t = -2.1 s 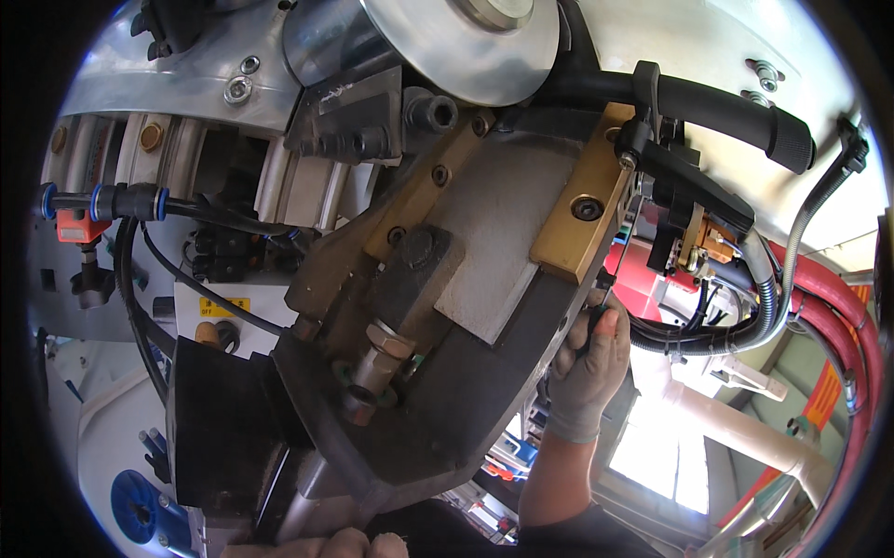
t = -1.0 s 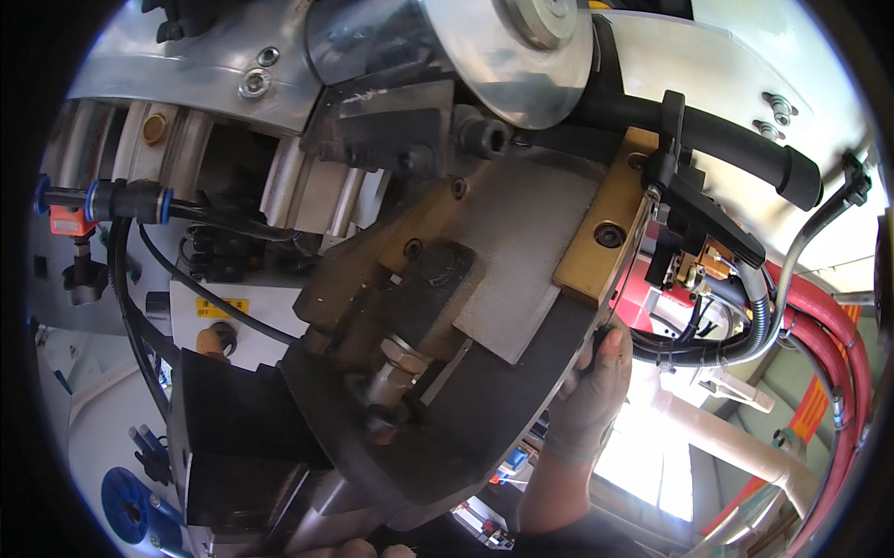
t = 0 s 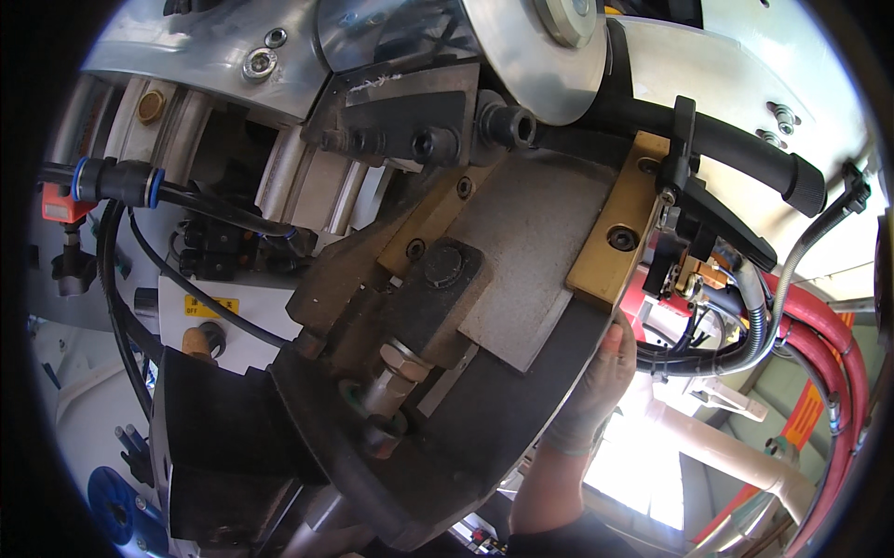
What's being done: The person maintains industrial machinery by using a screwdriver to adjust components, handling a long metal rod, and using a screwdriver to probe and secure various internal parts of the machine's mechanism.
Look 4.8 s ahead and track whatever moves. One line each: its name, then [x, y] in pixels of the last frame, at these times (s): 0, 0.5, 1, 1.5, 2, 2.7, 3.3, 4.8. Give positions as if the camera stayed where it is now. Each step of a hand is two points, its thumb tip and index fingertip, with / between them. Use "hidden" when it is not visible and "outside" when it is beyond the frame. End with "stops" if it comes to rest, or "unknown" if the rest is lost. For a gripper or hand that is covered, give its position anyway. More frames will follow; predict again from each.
green-and-black handled screwdriver with long hooked shaft: hidden hidden [615, 329] [619, 346] [624, 326] [593, 381] [722, 377] [739, 299]
right hand: [624, 321]/[600, 302] [622, 317]/[601, 296] [637, 333]/[609, 306] [634, 370]/[605, 350] [642, 330]/[621, 306] [617, 402]/[605, 366] [711, 458]/[734, 381] [741, 295]/[735, 285]

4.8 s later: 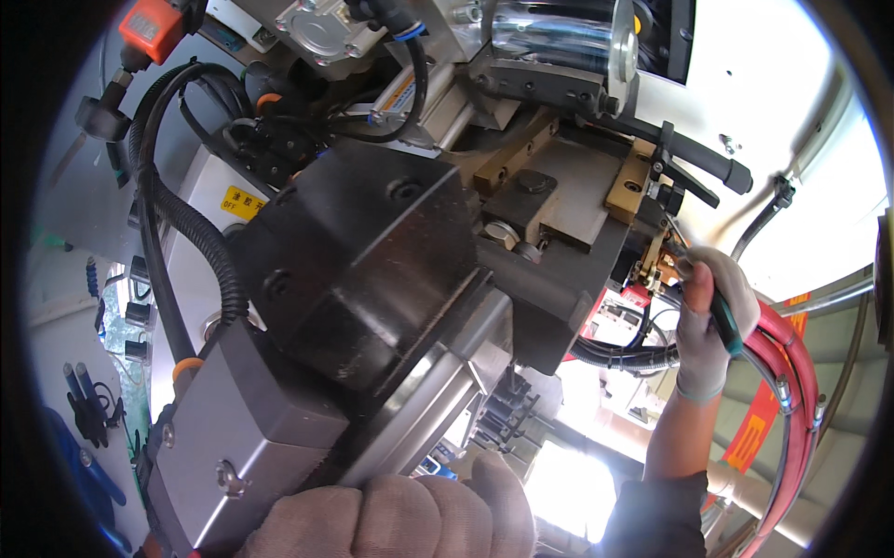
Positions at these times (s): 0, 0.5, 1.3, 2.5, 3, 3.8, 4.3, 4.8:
green-and-black handled screwdriver with long hooked shaft: [694, 264] [676, 276] [640, 272] [673, 357] [637, 444] [569, 472] [634, 413] [695, 317]
left hand: [435, 495]/[451, 478] [428, 478]/[446, 462] [420, 470]/[432, 461] [394, 467]/[437, 440] [606, 464]/[594, 436] [544, 390]/[542, 398] [441, 422]/[436, 402] [348, 469]/[378, 467]
right hand: [695, 258]/[690, 256] [665, 254]/[665, 261] [626, 276]/[636, 269] [706, 388]/[675, 356] [662, 460]/[641, 441] [541, 509]/[570, 501] [641, 440]/[618, 402] [700, 352]/[687, 332]

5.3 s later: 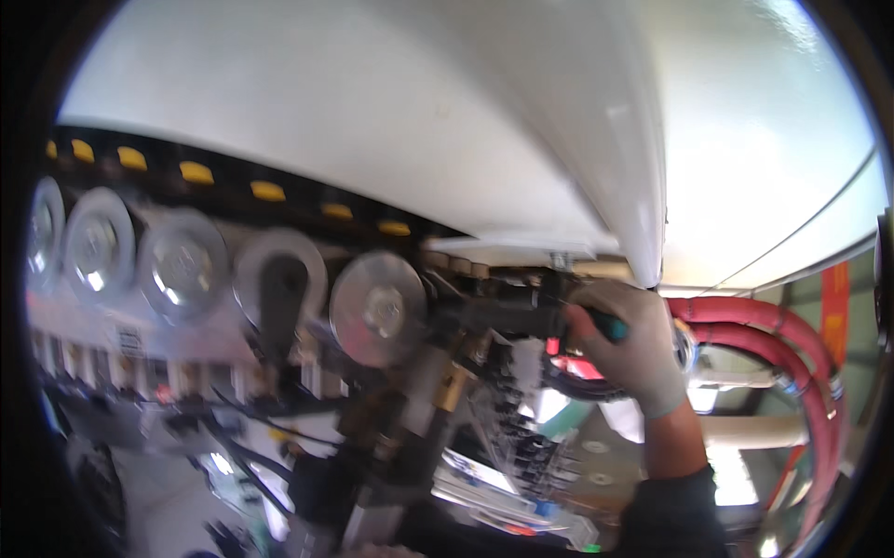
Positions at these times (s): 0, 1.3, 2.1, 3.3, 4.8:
green-and-black handled screwdriver with long hooked shaft: [603, 322] [584, 293] [603, 298] [607, 507] [567, 504]
left hand: [424, 553]/[399, 547] [415, 539]/[407, 539] [420, 539]/[405, 538] [520, 532]/[531, 500] outside/[524, 547]
right hand: [582, 299]/[586, 296] [559, 287]/[558, 277] [581, 291]/[584, 292] [657, 509]/[630, 500] [567, 520]/[570, 518]

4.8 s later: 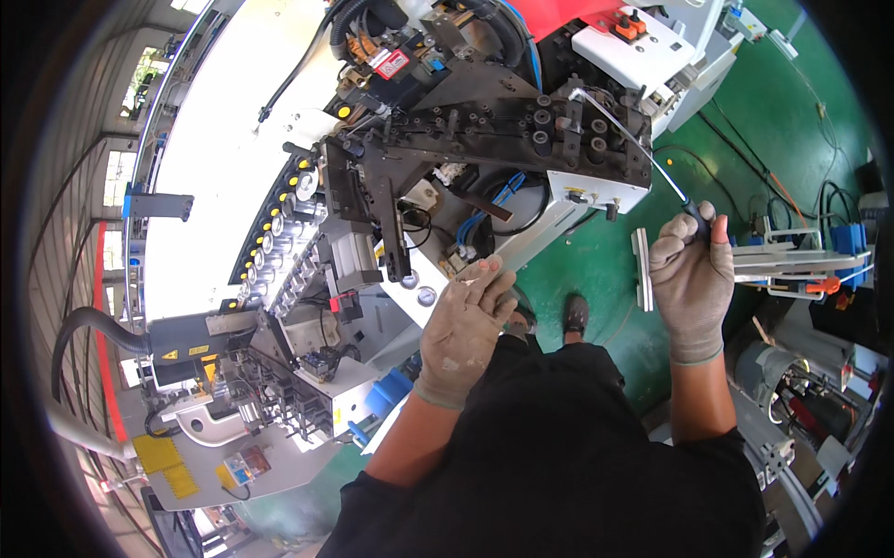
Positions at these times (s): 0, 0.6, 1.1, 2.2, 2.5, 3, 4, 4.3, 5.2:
green-and-black handled screwdriver with long hooked shaft: [669, 180] [477, 134] [316, 100] [326, 112] [340, 117] [327, 101] [364, 136] [373, 148] [342, 126]
left hand: [446, 288]/[481, 264] [361, 284]/[363, 282] [367, 265]/[360, 260] [357, 264]/[358, 263] [360, 263]/[357, 267] [360, 263]/[355, 267] [298, 191]/[315, 169] [314, 181]/[331, 179] [308, 199]/[336, 188]
right hand: [725, 221]/[710, 209] [546, 130]/[515, 129] [312, 108]/[321, 92] [329, 120]/[328, 115] [340, 123]/[341, 116] [328, 111]/[334, 105] [369, 112]/[380, 114] [389, 142]/[395, 139] [344, 106]/[358, 105]

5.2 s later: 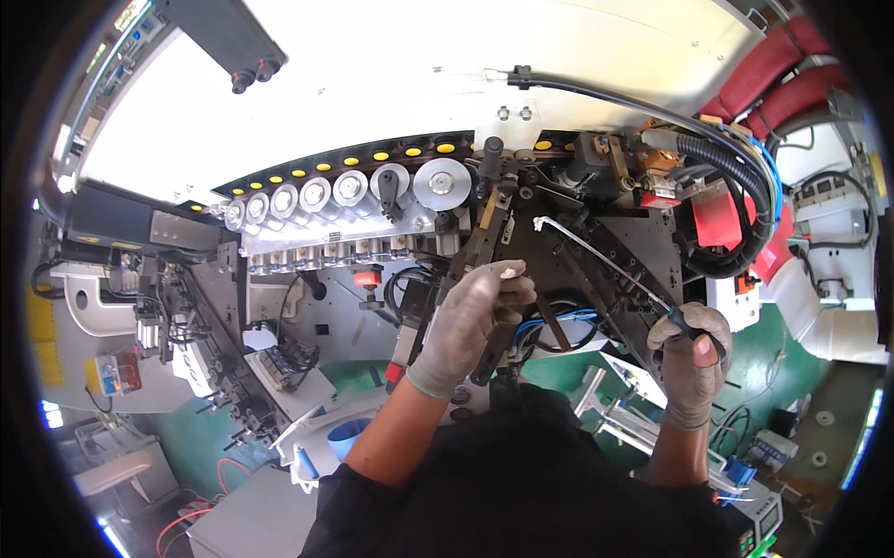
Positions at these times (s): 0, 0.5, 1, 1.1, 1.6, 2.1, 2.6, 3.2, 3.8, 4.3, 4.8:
green-and-black handled screwdriver with long hooked shaft: [648, 292] [649, 195] [604, 269] [596, 280] [641, 196] [576, 162] [563, 158] [588, 147] [590, 133] stops
left hand: [496, 272]/[520, 273] [468, 364]/[471, 354] [464, 274]/[493, 273] [469, 274]/[491, 282] [466, 360]/[470, 354] [476, 381]/[464, 381] [477, 389]/[465, 393] [477, 401]/[471, 401] [476, 400]/[467, 403] [475, 398]/[467, 403] [475, 404]/[474, 401]
right hand: [708, 345]/[688, 314] [699, 213]/[688, 202] [661, 259]/[646, 262] [649, 298]/[640, 291] [668, 218]/[664, 196] [570, 167]/[571, 160] [557, 162]/[554, 151] [580, 156]/[577, 147] [584, 148]/[586, 140] [569, 148]/[573, 141] [573, 147]/[579, 138]

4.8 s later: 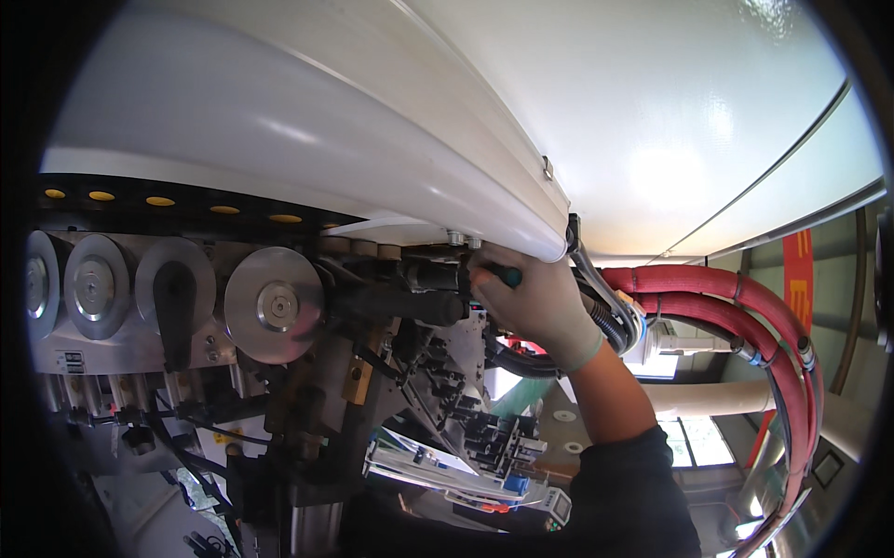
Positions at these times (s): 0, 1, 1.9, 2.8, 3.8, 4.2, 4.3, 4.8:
green-and-black handled screwdriver with long hooked shaft: [499, 272] [497, 282] [536, 313] [483, 376] [561, 339] [526, 344] [520, 342] [545, 346]
right hand: [475, 273]/[479, 258] [474, 284]/[473, 274] [507, 312]/[509, 303] [503, 421]/[502, 407] [555, 352]/[565, 338] [529, 357]/[519, 342] [526, 356]/[515, 344] [544, 358]/[546, 343]

